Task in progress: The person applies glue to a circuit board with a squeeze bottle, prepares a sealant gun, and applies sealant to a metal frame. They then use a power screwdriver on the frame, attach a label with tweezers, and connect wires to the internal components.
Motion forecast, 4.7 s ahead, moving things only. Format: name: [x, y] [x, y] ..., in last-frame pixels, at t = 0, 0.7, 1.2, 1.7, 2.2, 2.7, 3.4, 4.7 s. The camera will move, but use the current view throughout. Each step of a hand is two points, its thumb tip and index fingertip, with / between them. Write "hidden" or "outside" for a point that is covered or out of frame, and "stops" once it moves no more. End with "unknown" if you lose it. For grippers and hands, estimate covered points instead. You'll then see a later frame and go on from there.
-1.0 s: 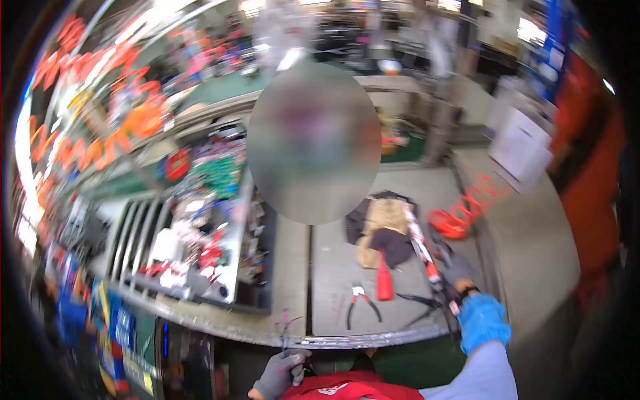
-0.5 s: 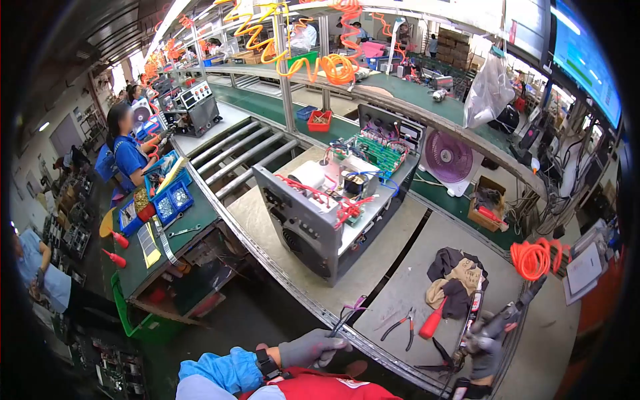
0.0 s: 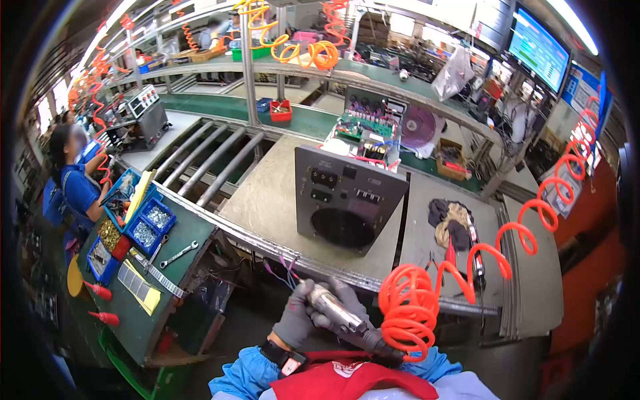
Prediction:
pneumatic screwdriver: [342, 316] [297, 286] [258, 255] [256, 274] [264, 283] [289, 261] [290, 261] [277, 289]
black cable with purple-tipped wires: [293, 283] [246, 240] [245, 243] [261, 242] [278, 241] [301, 218] [303, 216] [275, 185]
left hand: [305, 283]/[324, 288] [261, 246]/[279, 261] [252, 265]/[245, 273] [242, 250]/[242, 257] [281, 253]/[282, 263] [304, 230]/[306, 242] [307, 226]/[307, 240] [284, 190]/[295, 198]
right hand: [319, 323]/[323, 291] [296, 276]/[286, 287] [275, 229]/[252, 240] [276, 260]/[252, 258] [271, 263]/[283, 256] [298, 240]/[298, 237] [308, 235]/[295, 236] [268, 265]/[286, 256]

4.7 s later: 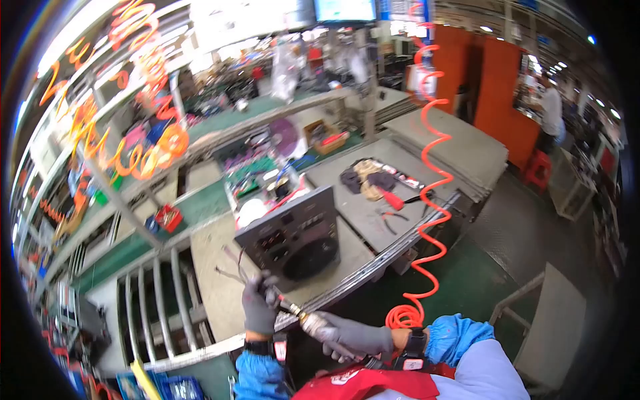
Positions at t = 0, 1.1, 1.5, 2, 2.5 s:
pneumatic screwdriver: [338, 338] [321, 309] [322, 319] [333, 339] [317, 318]
black cable with purple-tipped wires: [246, 280] [273, 283] [276, 286] [239, 275] [265, 299]
left hand: [256, 276]/[268, 274] [292, 283]/[303, 285] [290, 289]/[306, 293] [249, 271]/[261, 275] [275, 293]/[290, 296]
right hand: [317, 332]/[313, 314] [319, 277]/[300, 303] [314, 288]/[300, 310] [315, 334]/[310, 322] [297, 308]/[298, 291]

